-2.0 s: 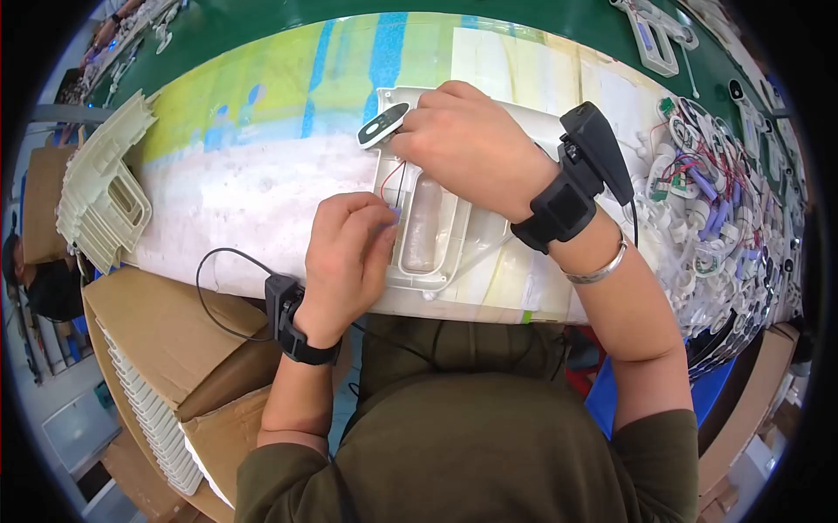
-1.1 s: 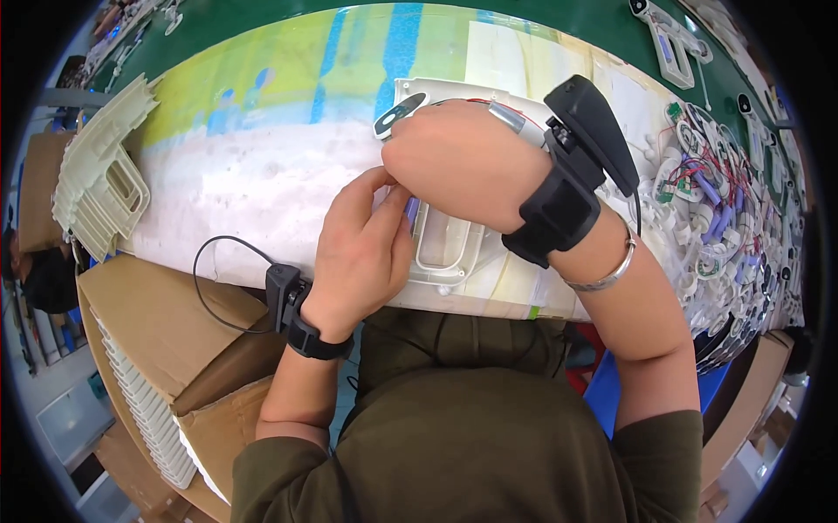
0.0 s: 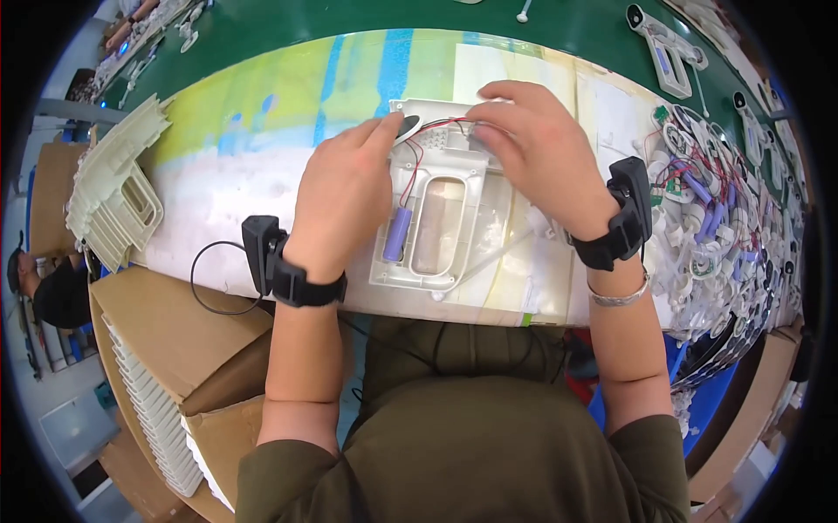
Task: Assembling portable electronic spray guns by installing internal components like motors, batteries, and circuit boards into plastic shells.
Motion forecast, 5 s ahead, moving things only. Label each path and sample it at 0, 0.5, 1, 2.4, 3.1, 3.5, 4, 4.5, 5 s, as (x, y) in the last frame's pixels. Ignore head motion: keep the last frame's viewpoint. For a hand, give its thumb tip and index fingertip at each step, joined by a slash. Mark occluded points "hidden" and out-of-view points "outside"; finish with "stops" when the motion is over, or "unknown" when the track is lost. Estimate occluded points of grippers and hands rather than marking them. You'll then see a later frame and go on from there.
wired motor, battery and circuit board assembly: (474, 133) (471, 150) (465, 152) (484, 158) (477, 152) (456, 142) (563, 157) (482, 143) (464, 150)
left hand: (377, 156)/(391, 113) (368, 142)/(359, 113) (380, 129)/(367, 106) (387, 135)/(385, 99) (559, 218)/(570, 205) (551, 204)/(559, 191) (547, 164)/(557, 150) (506, 156)/(510, 91) (438, 197)/(448, 118)
right hand: (482, 131)/(473, 109) (479, 173)/(482, 127) (476, 178)/(477, 132) (553, 215)/(576, 173) (616, 180)/(623, 164) (608, 165)/(611, 147) (591, 166)/(606, 145) (578, 161)/(597, 150) (572, 151)/(592, 167)

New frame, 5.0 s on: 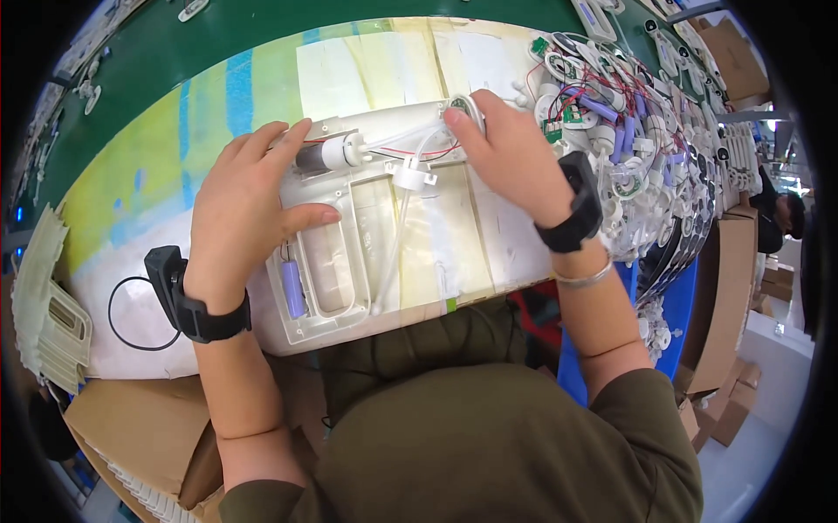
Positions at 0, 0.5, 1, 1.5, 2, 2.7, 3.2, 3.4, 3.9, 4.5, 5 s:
white spray gun shell: (347, 183) (347, 183) (347, 183) (347, 183) (347, 183) (347, 183) (347, 183) (347, 183) (353, 202) (351, 0) outside
wired motor, battery and circuit board assembly: (334, 154) (347, 154) (343, 151) (412, 135) (402, 146) (341, 130) (331, 161) (337, 161) (358, 157) outside outside
left hand: (320, 213)/(305, 128) (324, 211)/(316, 125) (313, 205)/(303, 138) (392, 150)/(386, 145) (362, 157)/(367, 147) (300, 161)/(297, 147) (301, 188)/(291, 173) (320, 173)/(329, 101) (343, 180)/(357, 123) (320, 26)/(306, 3) outside
right hand: (449, 116)/(477, 125) (454, 136)/(485, 133) (448, 170)/(433, 148) (453, 139)/(438, 114) (441, 193)/(417, 172) (366, 146)/(356, 113) (361, 174)/(350, 144) (388, 168)/(397, 142) (386, 193)/(388, 182) (418, 193)/(415, 176) (405, 239)/(392, 220)

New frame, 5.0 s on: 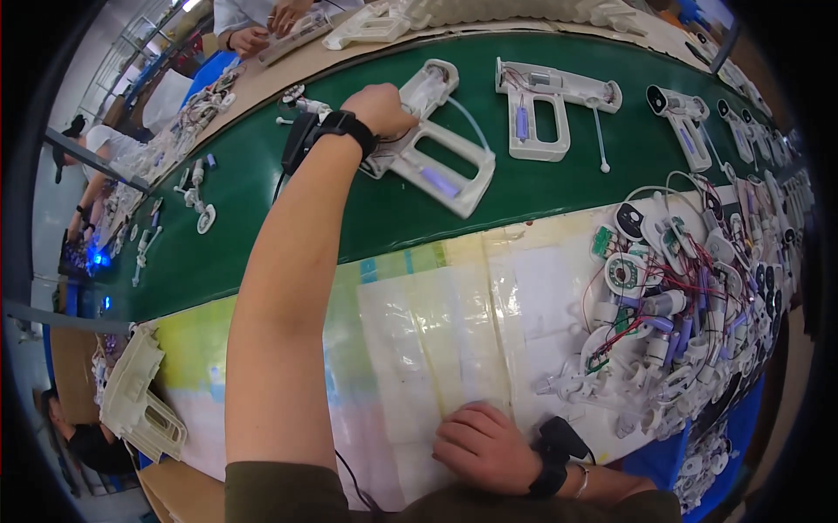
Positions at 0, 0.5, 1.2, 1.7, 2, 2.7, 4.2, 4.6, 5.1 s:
white spray gun shell: (416, 131) (399, 133) (418, 147) stops
wired motor, battery and circuit board assembly: (412, 107) (396, 120) (405, 135) stops
white spray gun shell: hidden hidden hidden hidden hidden (132, 382) (353, 434) stops
wired motor, battery and circuit board assembly: (304, 105) (304, 105) (289, 134) (229, 221) (471, 373) (515, 378) (446, 430) (464, 451) (432, 398)
left hand: (417, 124)/(386, 116) (400, 136)/(398, 110) (278, 124)/(258, 123) (226, 256)/(195, 218) (434, 480)/(461, 470) (143, 357)/(137, 348) (374, 514)/(350, 472) outside/(250, 481) (211, 473)/(255, 438)
right hand: (452, 456)/(441, 446) (449, 461)/(440, 451) (454, 466)/(442, 454) (445, 452)/(443, 442) (501, 409)/(463, 381) (512, 427)/(521, 383) (427, 521)/(413, 472) outside/(422, 518) (401, 512)/(393, 486)

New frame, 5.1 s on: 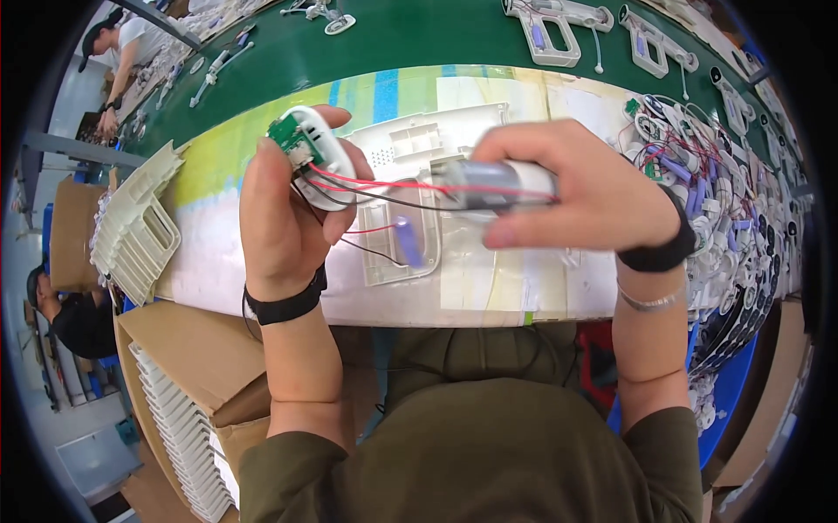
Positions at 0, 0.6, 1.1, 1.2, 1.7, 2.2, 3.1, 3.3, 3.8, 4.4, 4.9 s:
wired motor, battery and circuit board assembly: (491, 184) (420, 146) (424, 157) (424, 158) (422, 159) (418, 159) (448, 133) (445, 129) (381, 190) (388, 154) (375, 156)
left hand: (273, 133)/(342, 117) (346, 149)/(322, 137) (355, 156)/(328, 123) (357, 156)/(330, 123) (357, 163)/(340, 132) (354, 171)/(339, 139) (386, 206)/(380, 193) (379, 208)/(377, 193) (385, 231)/(378, 205) (389, 225)/(394, 186) (382, 233)/(393, 194)
right hand: (485, 225)/(480, 190) (431, 165)/(443, 145) (439, 178)/(447, 153) (441, 178)/(448, 152) (439, 175)/(446, 149) (437, 176)/(444, 151) (493, 220)/(493, 223) (436, 191)/(427, 186) (402, 170)/(400, 170) (414, 169)/(414, 166) (427, 168)/(415, 160)

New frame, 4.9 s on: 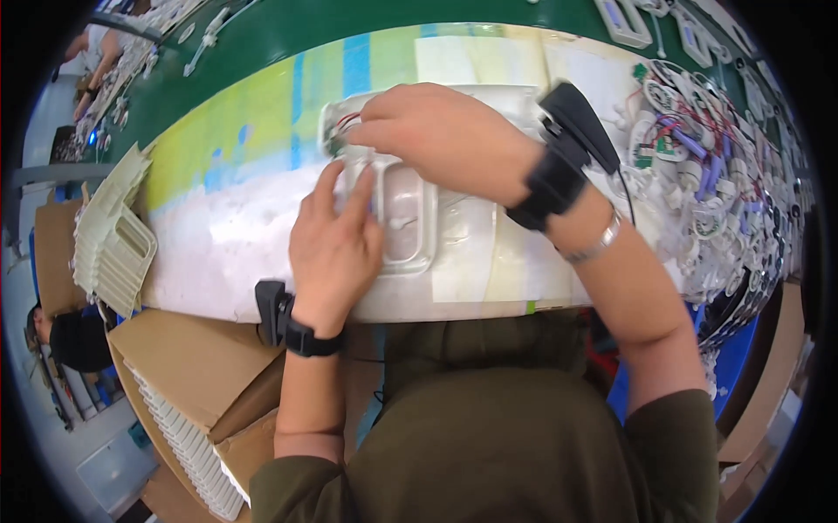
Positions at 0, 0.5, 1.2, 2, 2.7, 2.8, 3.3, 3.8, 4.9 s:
wired motor, battery and circuit board assembly: (347, 131) (538, 152) (459, 112) (510, 120) (399, 125) (400, 125) (402, 137) (411, 142) (444, 154)
left hand: (363, 217)/(372, 172) (507, 122)/(496, 104) (429, 35)/(429, 41) (478, 139)/(464, 135) (411, 170)/(380, 114) (410, 167)/(379, 115) (414, 176)/(383, 117) (417, 181)/(389, 122) (429, 147)/(431, 142)
right hand: (410, 141)/(395, 133) (514, 196)/(543, 156) (475, 248)/(458, 235) (510, 140)/(527, 100) (500, 94)/(516, 101) (501, 100)/(518, 103) (495, 114)/(520, 109) (498, 121)/(526, 126) (493, 146)/(474, 135)

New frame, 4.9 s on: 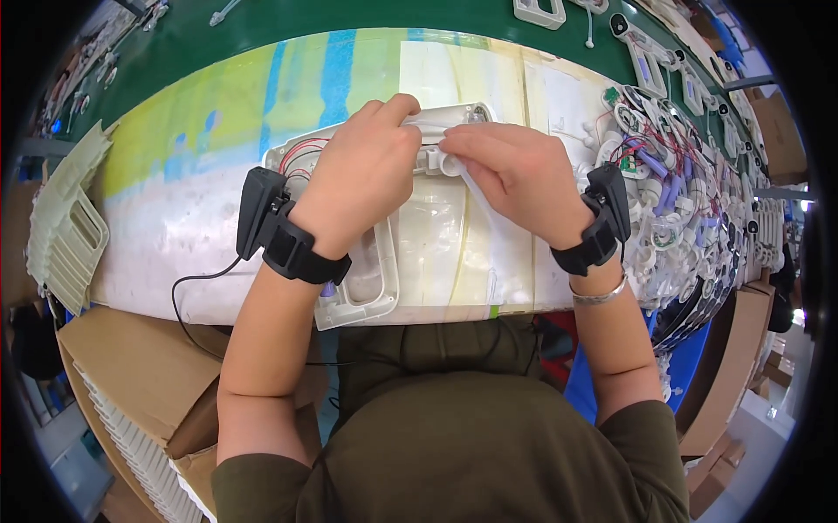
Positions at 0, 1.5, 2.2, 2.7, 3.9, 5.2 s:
white spray gun shell: (382, 229) (382, 229) (385, 182) outside outside outside
wired motor, battery and circuit board assembly: (429, 157) (369, 150) (394, 143) outside outside outside
white spray gun shell: hidden hidden hidden hidden (242, 33) (424, 120)
left hand: (403, 151)/(404, 147) (342, 177)/(331, 151) (377, 172)/(376, 122) outside (228, 52)/(230, 13) outside
right hand: (468, 155)/(452, 143) (401, 149)/(395, 130) (422, 181)/(421, 174) (429, 204)/(423, 184) (455, 161)/(464, 138) (451, 169)/(452, 161)

